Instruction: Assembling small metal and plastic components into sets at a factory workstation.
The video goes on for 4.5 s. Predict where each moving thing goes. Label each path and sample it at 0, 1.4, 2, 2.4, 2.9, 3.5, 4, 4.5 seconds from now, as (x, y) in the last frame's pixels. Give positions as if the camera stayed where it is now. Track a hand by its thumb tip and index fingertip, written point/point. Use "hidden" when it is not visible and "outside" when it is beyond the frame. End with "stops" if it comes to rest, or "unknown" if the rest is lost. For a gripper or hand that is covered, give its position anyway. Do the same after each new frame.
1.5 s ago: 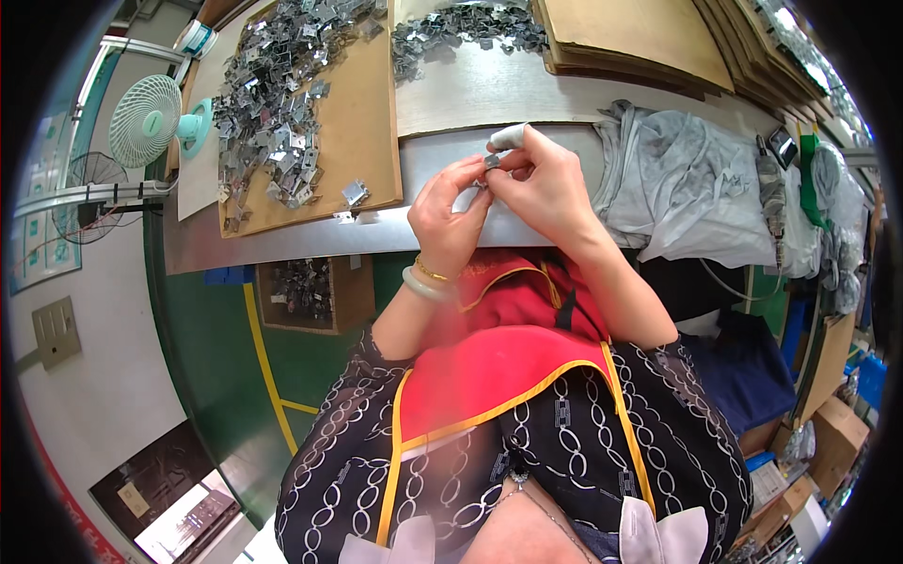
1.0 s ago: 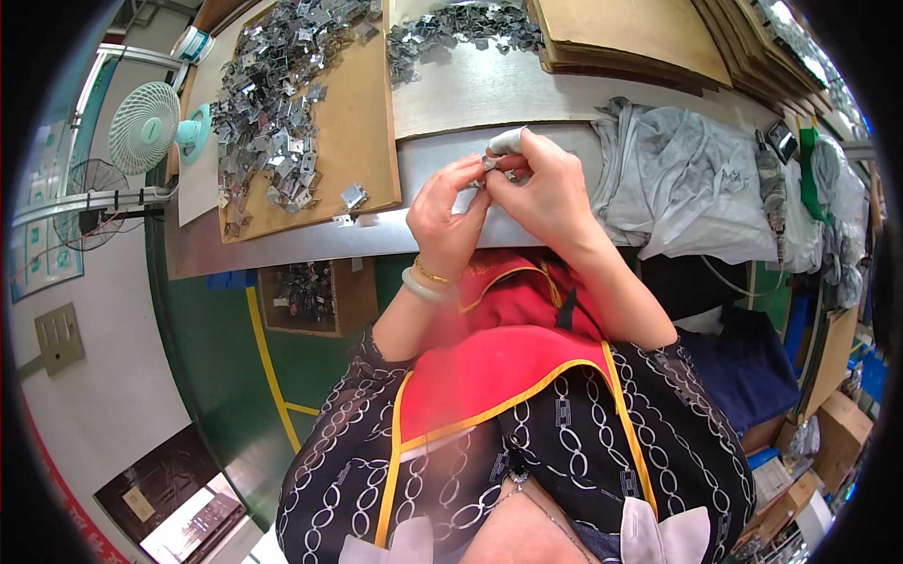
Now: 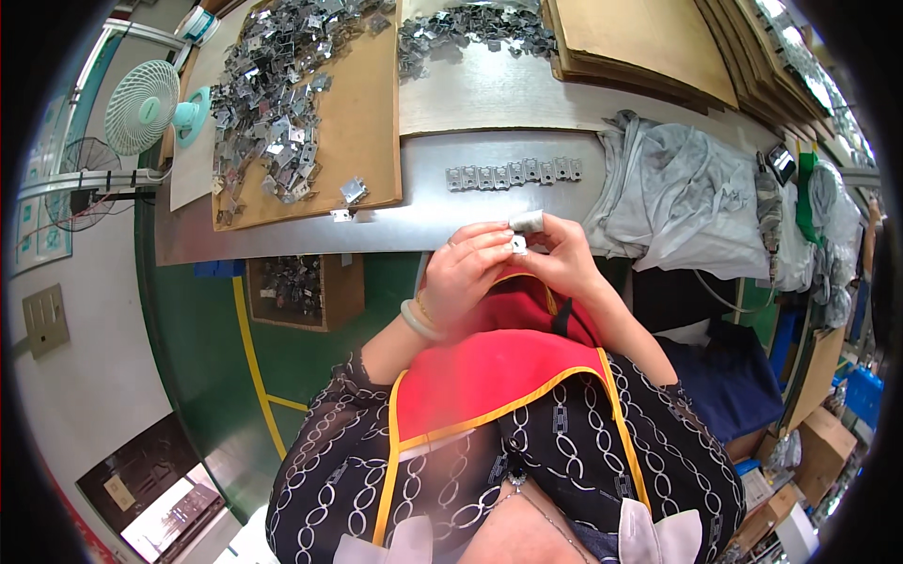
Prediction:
small metal hinge assembly: (518, 244) hidden (441, 180) stops
square metal hinge plate: (353, 189) (353, 189) (353, 189) (359, 180) (415, 160) (476, 174) (479, 169) (488, 165)
small metal clip: hidden (486, 160) (492, 207) (488, 202) (509, 181) (490, 165) stops
left hand: (503, 262)/(511, 246) (468, 172)/(471, 159) (462, 217)/(459, 202) (365, 186)/(358, 170) (413, 166)/(416, 148) (484, 187)/(474, 162) (483, 186)/(474, 163) (490, 186)/(481, 164)
right hand: (514, 251)/(513, 229) (492, 158)/(487, 136) (504, 206)/(497, 190) (501, 198)/(497, 178) (517, 175)/(520, 153) (495, 169)/(509, 146) (493, 169)/(497, 151) (496, 167)/(501, 150)

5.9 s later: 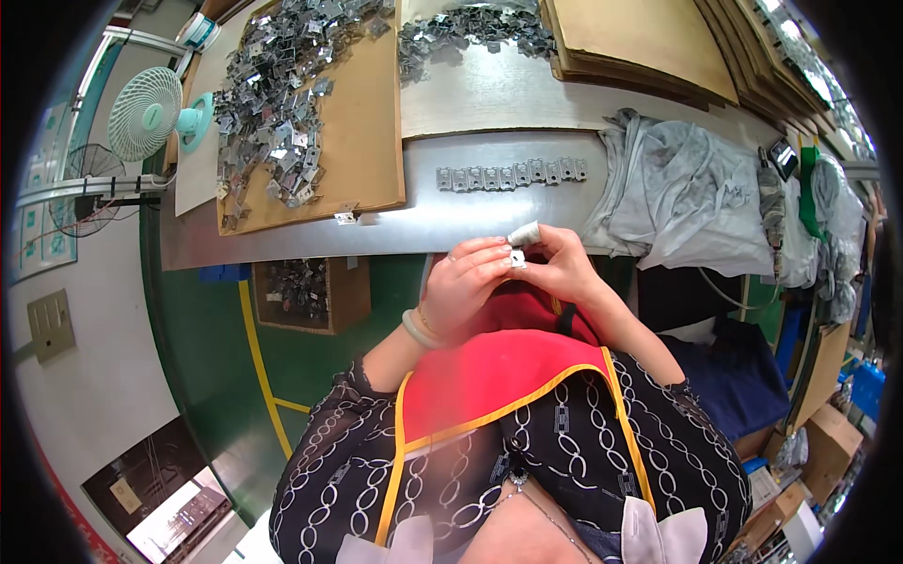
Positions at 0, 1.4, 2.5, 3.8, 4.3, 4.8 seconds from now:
row of assembled metal hinges: (512, 175) (541, 177) (532, 176) (626, 18) outside outside
left hand: (506, 275)/(511, 258) (485, 196)/(482, 166) (507, 190)/(503, 171) (582, 9)/outside outside (474, 14)/(472, 2)
right hand: (509, 266)/(512, 248) (627, 173)/(627, 159) (549, 193)/(554, 163) (675, 35)/(681, 25) outside (568, 47)/(564, 28)

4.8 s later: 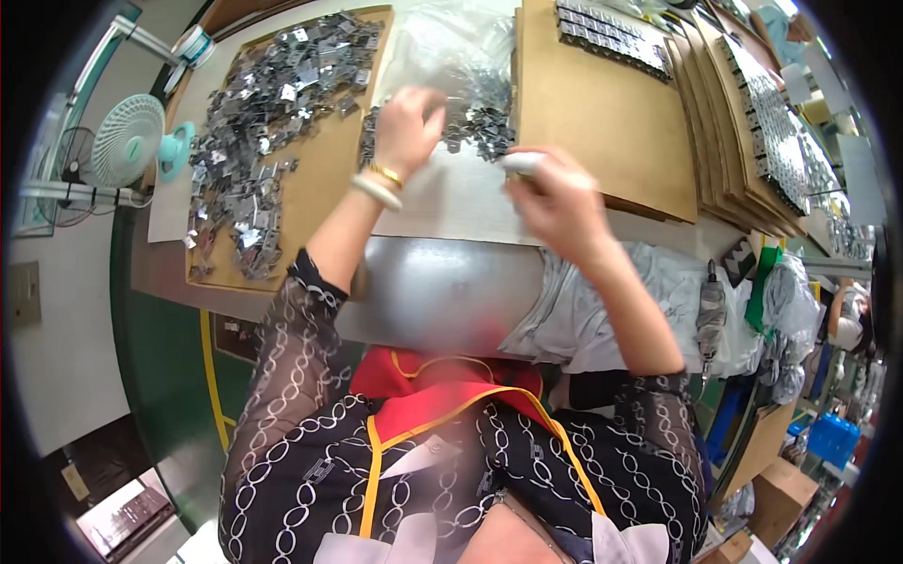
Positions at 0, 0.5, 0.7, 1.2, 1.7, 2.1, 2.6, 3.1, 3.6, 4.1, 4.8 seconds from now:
pile of small metal clips: (463, 127) (429, 117) (438, 136) (444, 157) (441, 168) stops
small metal clip: hidden hidden hidden hidden (449, 256) (436, 307) (426, 329) (435, 316) (438, 301) (454, 308) (445, 307)
square metal hinge plate: (294, 305) (294, 305) (294, 305) (294, 305) (294, 305) (294, 305) (294, 305) (307, 294) (352, 298) (432, 325) (436, 317)
left hand: (441, 113)/(442, 97) (408, 141)/(405, 120) (421, 163)/(423, 146) (420, 183)/(426, 171) (441, 268)/(443, 258) (430, 316)/(433, 309) (343, 306)/(335, 304) (301, 282)/(310, 289) (359, 307)/(350, 296) (440, 332)/(432, 311) (436, 323)/(432, 304)
right hand: (518, 177)/(519, 155) (441, 116)/(447, 95) (456, 152)/(453, 130) (468, 174)/(475, 164) (458, 261)/(456, 249) (444, 315)/(440, 304) (431, 330)/(427, 318) (441, 315)/(441, 298) (445, 302)/(453, 280) (460, 310)/(474, 294) (449, 316)/(457, 306)

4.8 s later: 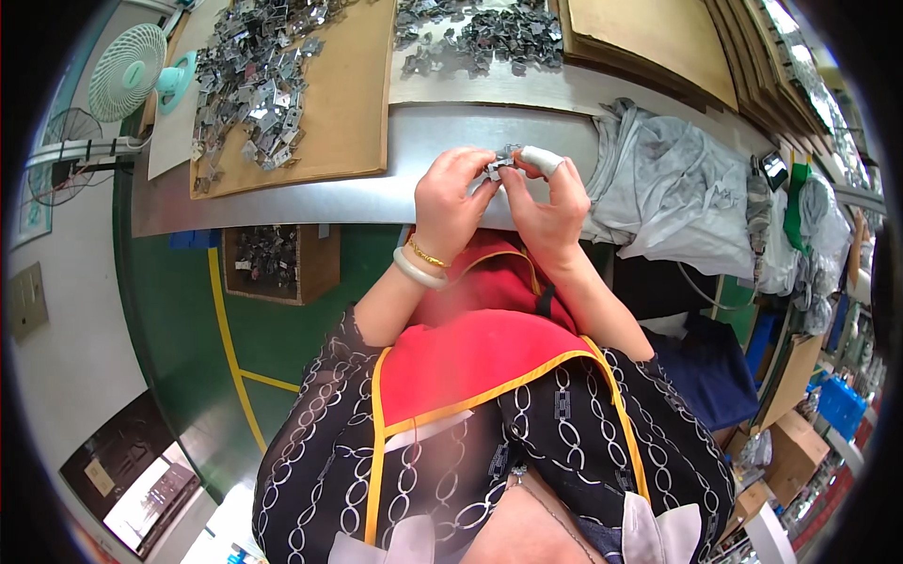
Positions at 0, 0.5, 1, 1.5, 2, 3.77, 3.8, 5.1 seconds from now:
square metal hinge plate: (498, 166) (497, 169) (497, 172) (514, 196) (508, 227) (487, 217) (487, 217) (500, 229)
left hand: (494, 182)/(492, 156) (493, 180)/(491, 159) (492, 183)/(494, 165) (498, 210)/(508, 194) (494, 238)/(506, 223) (487, 222)/(490, 202) (487, 222)/(490, 203) (492, 242)/(495, 225)
right hand: (510, 171)/(522, 153) (509, 167)/(520, 148) (504, 173)/(512, 151) (503, 208)/(502, 187) (501, 236)/(500, 213) (499, 209)/(505, 183) (499, 210)/(506, 183) (490, 239)/(494, 208)

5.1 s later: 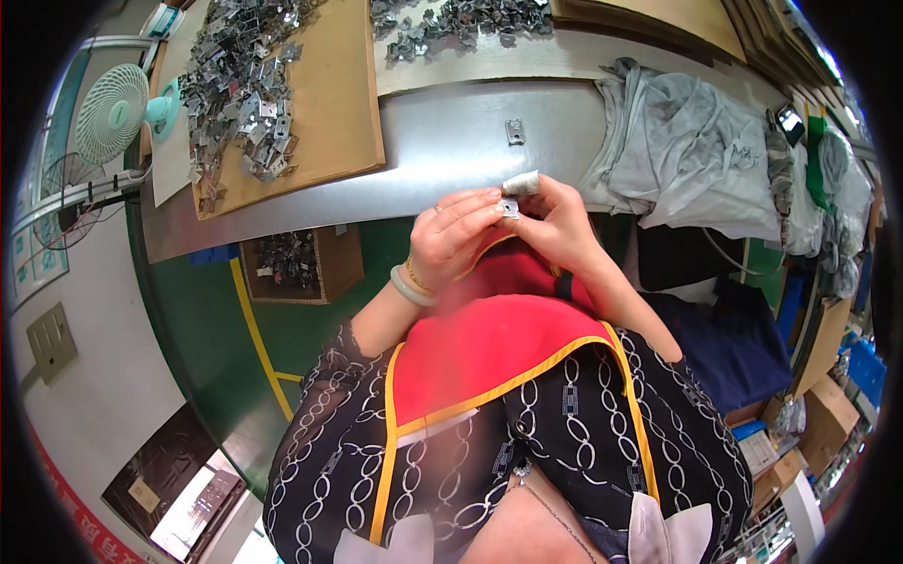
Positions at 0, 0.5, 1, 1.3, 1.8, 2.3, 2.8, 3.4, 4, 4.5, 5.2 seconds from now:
square metal hinge plate: (508, 209) (490, 120) (488, 133) (488, 133) (488, 133) (488, 133) hidden hidden hidden hidden hidden
small metal clip: hidden hidden (494, 70) (480, 122) (479, 161) (505, 149) (484, 116) (484, 117) (494, 122) stops
square metal hinge plate: hidden hidden hidden hidden hidden hidden (467, 130) (476, 131) (487, 130) stops
left hand: (501, 224)/(500, 206) (503, 128)/(484, 118) (484, 100)/(479, 88) (477, 132)/(478, 122) (461, 176)/(462, 163) (302, 74)/(281, 68) (468, 143)/(461, 115) (481, 141)/(473, 121) (487, 147)/(482, 126) (488, 148)/(485, 127) (489, 151)/(486, 133)
right hand: (500, 220)/(501, 187) (520, 61)/(534, 43) (502, 79)/(510, 54) (498, 127)/(502, 93) (486, 169)/(475, 141) (513, 149)/(517, 114) (493, 114)/(507, 75) (492, 126)/(502, 97) (492, 134)/(497, 108) (501, 131)/(507, 112) (505, 134)/(509, 116)

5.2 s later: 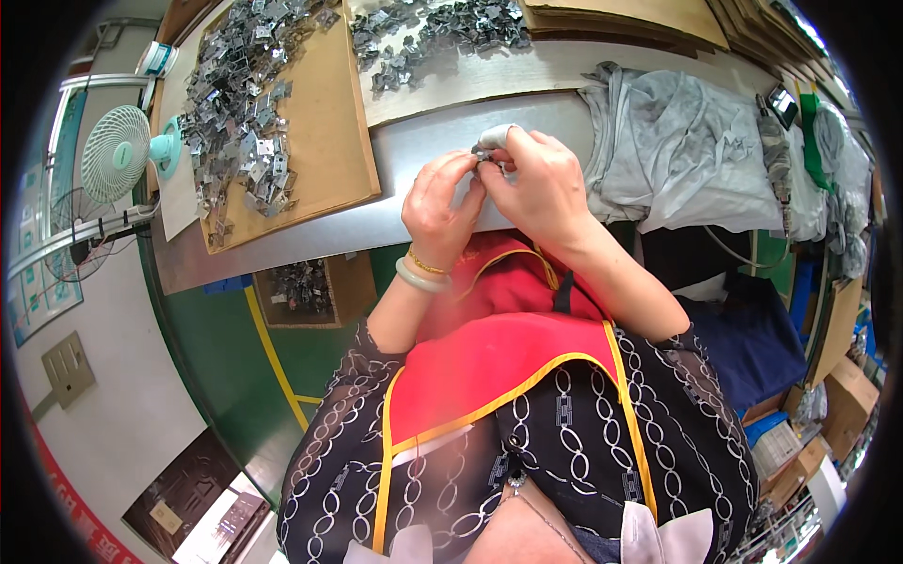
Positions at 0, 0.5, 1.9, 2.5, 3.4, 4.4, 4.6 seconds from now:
square metal hinge plate: (478, 159) (475, 162) (480, 156) (477, 159) (492, 168) (502, 220) (478, 199)
left hand: (479, 176)/(472, 159) (480, 176)/(473, 159) (483, 170)/(475, 151) (481, 174)/(471, 156) (484, 188)/(480, 170) (488, 233)/(493, 222) (473, 215)/(470, 198)
right hand: (491, 159)/(493, 141) (488, 159)/(493, 144) (495, 153)/(496, 138) (493, 158)/(494, 142) (494, 172)/(498, 146) (497, 231)/(497, 204) (502, 208)/(490, 172)

